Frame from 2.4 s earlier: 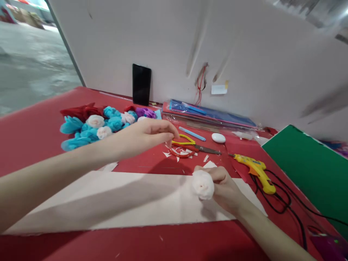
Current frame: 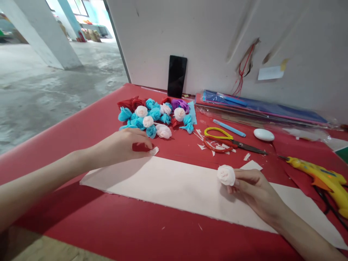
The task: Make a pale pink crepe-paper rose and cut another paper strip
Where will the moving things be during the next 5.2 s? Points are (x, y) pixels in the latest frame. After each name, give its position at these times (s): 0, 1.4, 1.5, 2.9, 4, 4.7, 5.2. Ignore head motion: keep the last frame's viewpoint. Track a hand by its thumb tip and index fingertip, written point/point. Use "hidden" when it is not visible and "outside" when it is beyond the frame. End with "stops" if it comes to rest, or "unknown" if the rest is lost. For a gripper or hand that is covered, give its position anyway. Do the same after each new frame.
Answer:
pale pink crepe-paper rose: (226, 175) (226, 175) (226, 175) (226, 175) (193, 196) (192, 206) (192, 205)
narrow pale pink paper strip: hidden hidden hidden (148, 139) (185, 162) (184, 175) (185, 175)
narrow pale pink paper strip: (154, 151) (155, 150) (155, 150) (151, 149) (152, 144) (150, 147) (150, 147)
left hand: (155, 151)/(150, 153) (153, 153)/(149, 155) (153, 152)/(148, 154) (143, 123)/(139, 125) (142, 155)/(152, 156) (133, 167)/(137, 162) unknown
right hand: (228, 180)/(226, 190) (228, 180)/(228, 191) (228, 180)/(227, 191) (227, 181)/(229, 192) (199, 202)/(191, 197) (198, 211)/(191, 209) (198, 212)/(191, 208)

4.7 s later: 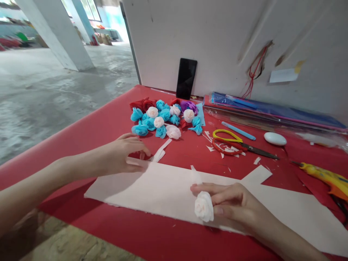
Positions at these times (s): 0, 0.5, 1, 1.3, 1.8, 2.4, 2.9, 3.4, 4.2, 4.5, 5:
pale pink crepe-paper rose: (204, 207) (204, 206) (204, 206) (204, 205) (205, 206) (209, 208) (238, 229) (263, 199) (299, 153) (270, 160) (263, 162)
narrow pale pink paper strip: (196, 176) (197, 176) (197, 177) (196, 176) (196, 173) (201, 178) (230, 163) (240, 154) (254, 168) (249, 180) (252, 185)
long pale pink crepe-paper sheet: (188, 194) (187, 194) (187, 194) (187, 194) (188, 191) (196, 196) stops
right hand: (211, 212)/(202, 210) (210, 213)/(203, 209) (211, 212)/(203, 208) (211, 212)/(202, 207) (211, 210)/(203, 206) (217, 213)/(207, 210) (243, 233)/(237, 221) (271, 211)/(260, 208) (300, 171)/(300, 185) (278, 176)/(279, 186) (271, 174)/(276, 192)

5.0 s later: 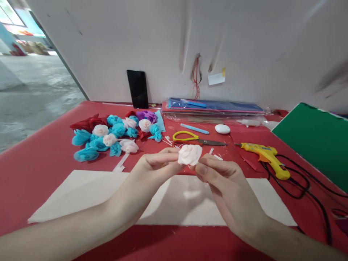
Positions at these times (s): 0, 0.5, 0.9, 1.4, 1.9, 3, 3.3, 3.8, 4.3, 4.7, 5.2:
pale pink crepe-paper rose: (190, 155) (182, 165) (181, 164) (184, 160) (181, 163) (180, 168) (180, 169) (181, 170) (183, 160) (196, 154) (214, 100)
narrow pale pink paper strip: (182, 178) (184, 181) (189, 185) (182, 182) hidden (185, 190) (188, 191) (187, 206) (183, 188) (205, 197) (205, 155)
left hand: (189, 161)/(198, 162) (191, 167)/(191, 173) (193, 171)/(182, 175) (190, 169)/(188, 183) (192, 170)/(192, 190) (194, 175)/(188, 178) (193, 176)/(195, 173) (193, 180)/(202, 174) (191, 170)/(195, 177) (216, 161)/(219, 171) (237, 110)/(230, 141)
right hand: (192, 164)/(195, 177) (185, 176)/(189, 185) (186, 175)/(193, 183) (192, 168)/(198, 184) (186, 173)/(188, 185) (194, 171)/(193, 168) (197, 172)/(193, 174) (204, 180)/(192, 191) (192, 165)/(197, 173) (204, 164)/(212, 171) (227, 113)/(225, 125)

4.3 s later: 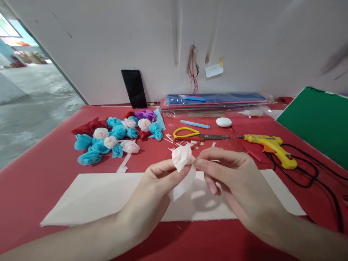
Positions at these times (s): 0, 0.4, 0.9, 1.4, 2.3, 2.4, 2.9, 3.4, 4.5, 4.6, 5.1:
pale pink crepe-paper rose: (183, 157) (192, 150) (206, 91) (207, 89) (232, 90) (232, 85) (210, 73) (221, 94) (206, 99) (210, 102) (213, 104)
narrow pale pink paper strip: (184, 186) (204, 194) (199, 151) (209, 156) (188, 160) hidden (196, 145) (235, 138) hidden hidden hidden
left hand: (191, 166)/(195, 173) (214, 156)/(218, 166) (231, 99)/(226, 134) (227, 101)/(226, 119) (220, 111)/(236, 94) (222, 106)/(242, 89) (211, 88)/(214, 104) (221, 106)/(228, 117) (198, 112)/(212, 110) (199, 115)/(215, 110) (201, 117)/(216, 109)
right hand: (191, 162)/(197, 169) (201, 160)/(210, 167) (221, 104)/(220, 116) (227, 123)/(221, 125) unknown

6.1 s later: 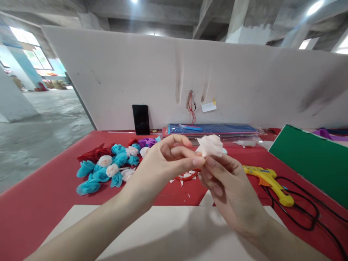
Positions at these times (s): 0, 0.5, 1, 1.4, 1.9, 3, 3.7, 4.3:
pale pink crepe-paper rose: (211, 146) (211, 143) (199, 146) (196, 143) (203, 155) (208, 152) (211, 149) (214, 149)
narrow pale pink paper strip: (199, 153) (200, 155) (196, 159) (192, 163) (191, 175) (199, 170) (194, 156) (195, 157)
left hand: (203, 155)/(192, 148) (198, 153)/(205, 153) (200, 155)/(207, 151) (198, 151)/(200, 162) (205, 161)/(202, 172) (202, 156)/(200, 158) (205, 156)/(201, 155) (204, 156)/(198, 157)
right hand: (203, 153)/(205, 166) (203, 152)/(205, 172) (197, 157)/(196, 176) (199, 153)/(199, 176) (205, 171)/(205, 131) (204, 162)/(202, 131) (202, 156)/(206, 130) (206, 154)/(213, 131)

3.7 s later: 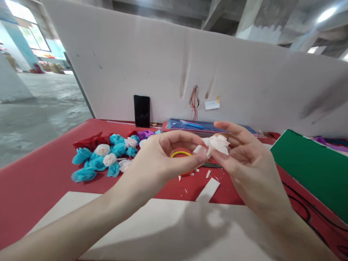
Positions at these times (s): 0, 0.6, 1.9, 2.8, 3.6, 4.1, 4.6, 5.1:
narrow pale pink paper strip: (200, 151) (202, 151) (204, 145) (205, 147) (193, 143) (193, 153) (194, 152) (201, 147)
left hand: (212, 152)/(207, 150) (211, 151)/(205, 152) (206, 149)/(214, 155) (209, 154)/(212, 161) (200, 157)/(215, 160) (197, 155)/(206, 163) (208, 154)/(210, 156) (204, 143)/(218, 155)
right hand: (208, 151)/(214, 124) (212, 149)/(222, 126) (211, 148)/(220, 129) (209, 146)/(215, 133) (210, 149)/(212, 143) (207, 149)/(210, 148) (211, 147)/(219, 134) (209, 147)/(219, 131)

